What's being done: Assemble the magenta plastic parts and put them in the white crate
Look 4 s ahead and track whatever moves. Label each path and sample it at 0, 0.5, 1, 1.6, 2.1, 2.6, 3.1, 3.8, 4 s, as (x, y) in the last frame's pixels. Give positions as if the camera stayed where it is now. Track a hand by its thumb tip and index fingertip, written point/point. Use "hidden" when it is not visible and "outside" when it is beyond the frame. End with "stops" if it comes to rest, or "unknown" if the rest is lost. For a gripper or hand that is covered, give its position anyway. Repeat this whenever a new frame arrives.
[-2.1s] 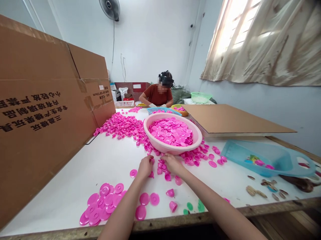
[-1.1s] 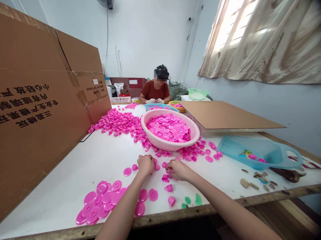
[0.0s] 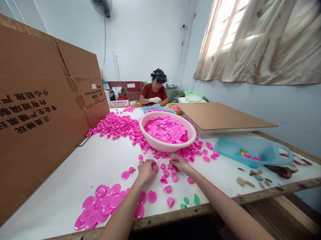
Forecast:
magenta plastic disc: (191, 180) (191, 180) (191, 180) (191, 180) hidden hidden hidden (161, 165) (143, 167)
small magenta plastic cup: (131, 170) (131, 170) (131, 170) (131, 170) (131, 170) (131, 170) (144, 172) (124, 169) (140, 170)
left hand: (156, 166)/(155, 164) (164, 156)/(163, 156) (160, 158)/(160, 159) (159, 159)/(159, 161) (154, 159)/(154, 158) (131, 164)/(129, 158) (141, 167)/(138, 156) (127, 169)/(127, 169) (143, 171)/(143, 167)
right hand: (171, 161)/(170, 163) (170, 158)/(168, 158) (172, 156)/(171, 159) (178, 165)/(175, 163) (175, 178)/(172, 175) (171, 172)/(169, 172) (158, 175)/(158, 176) (159, 165)/(156, 163) (147, 168)/(143, 164)

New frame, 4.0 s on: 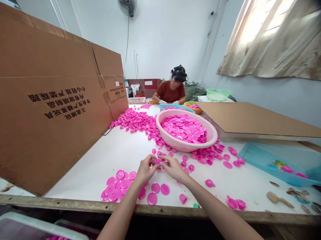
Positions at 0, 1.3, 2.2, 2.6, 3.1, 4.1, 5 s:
magenta plastic disc: (159, 161) (163, 176) hidden hidden hidden hidden hidden
magenta plastic disc: (165, 189) (165, 189) (165, 189) (165, 189) (168, 170) (161, 173) (163, 175)
small magenta plastic cup: hidden hidden (148, 161) (148, 161) (162, 173) hidden hidden
left hand: (158, 164)/(158, 161) (162, 161)/(159, 160) (130, 169)/(129, 172) (112, 187)/(107, 178) (162, 177)/(162, 166) (163, 177)/(162, 164) (161, 161)/(161, 160)
right hand: (162, 162)/(158, 158) (163, 174)/(164, 173) (161, 180)/(162, 178) (166, 195)/(166, 193) (169, 170)/(168, 169) (161, 172)/(162, 171) (163, 174)/(167, 175)

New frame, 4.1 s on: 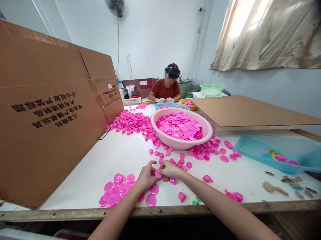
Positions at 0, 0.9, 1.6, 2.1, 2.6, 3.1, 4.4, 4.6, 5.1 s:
magenta plastic disc: (154, 189) (154, 189) (154, 188) (168, 168) (161, 170) (162, 169) (148, 177) hidden hidden
left hand: (161, 177)/(159, 164) (158, 161)/(158, 160) (104, 194)/(102, 186) (162, 172)/(163, 166) (165, 173)/(160, 163) (166, 174)/(161, 164) (149, 164)/(148, 166) unknown
right hand: (159, 172)/(160, 171) (161, 173)/(165, 174) (156, 191)/(149, 185) (168, 167)/(167, 166) (160, 169)/(161, 167) (160, 170)/(162, 169) (164, 171)/(163, 171) (177, 192)/(175, 187) (183, 199)/(181, 198)

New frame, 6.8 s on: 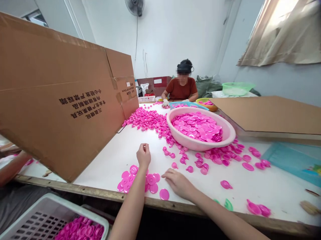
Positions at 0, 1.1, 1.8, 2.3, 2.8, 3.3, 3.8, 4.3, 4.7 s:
magenta plastic disc: hidden (175, 168) (177, 170) (172, 175) hidden hidden hidden hidden hidden
magenta plastic disc: hidden (173, 184) (173, 184) (173, 184) (172, 184) (181, 168) (174, 167) (174, 168) (175, 171)
left hand: (149, 145)/(151, 147) (177, 173)/(176, 159) (172, 156)/(171, 156) (169, 159)/(169, 161) unknown
right hand: (169, 177)/(162, 176) (175, 166)/(175, 165) (175, 168)/(176, 167) (170, 169)/(170, 171) (171, 189)/(168, 182) (178, 171)/(177, 169) (174, 164)/(173, 162) (173, 165)/(175, 166) unknown

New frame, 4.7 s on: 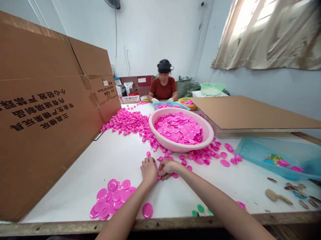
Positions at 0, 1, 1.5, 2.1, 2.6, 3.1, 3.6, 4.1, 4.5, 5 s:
magenta plastic disc: (147, 210) (149, 204) (167, 171) (153, 172) (154, 174) (157, 177) hidden hidden hidden hidden
magenta plastic disc: hidden hidden hidden hidden hidden hidden hidden hidden (152, 184) (159, 171)
small magenta plastic cup: (148, 154) (148, 154) (148, 154) (148, 154) (148, 154) (148, 154) (148, 154) (148, 154) (150, 159) (156, 172)
left hand: (154, 161)/(154, 160) (100, 199)/(100, 188) (156, 176)/(158, 168) (156, 177)/(154, 162) (153, 163)/(151, 158) (154, 161)/(154, 158) (142, 166)/(140, 169) (110, 181)/(110, 173) (150, 161)/(153, 157) (158, 177)/(158, 164)

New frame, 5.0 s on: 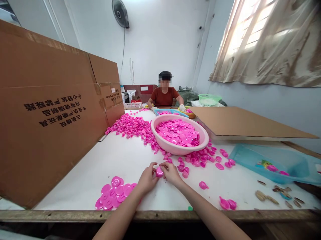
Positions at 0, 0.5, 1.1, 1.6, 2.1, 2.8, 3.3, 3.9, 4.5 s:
magenta plastic disc: (160, 171) (158, 175) (161, 178) (151, 180) hidden hidden hidden hidden hidden
magenta plastic disc: hidden hidden hidden hidden (149, 185) (162, 171) (161, 172) (158, 173) (160, 179)
left hand: (158, 176)/(158, 165) (157, 165)/(155, 161) (157, 164)/(158, 162) (152, 165)/(150, 166) unknown
right hand: (162, 167)/(160, 166) (160, 170)/(159, 172) (160, 174)/(162, 174) (152, 176)/(151, 179) (148, 191)/(149, 186) (164, 168)/(161, 167) (160, 171)/(161, 170) (159, 172)/(161, 171) (159, 177)/(161, 175)

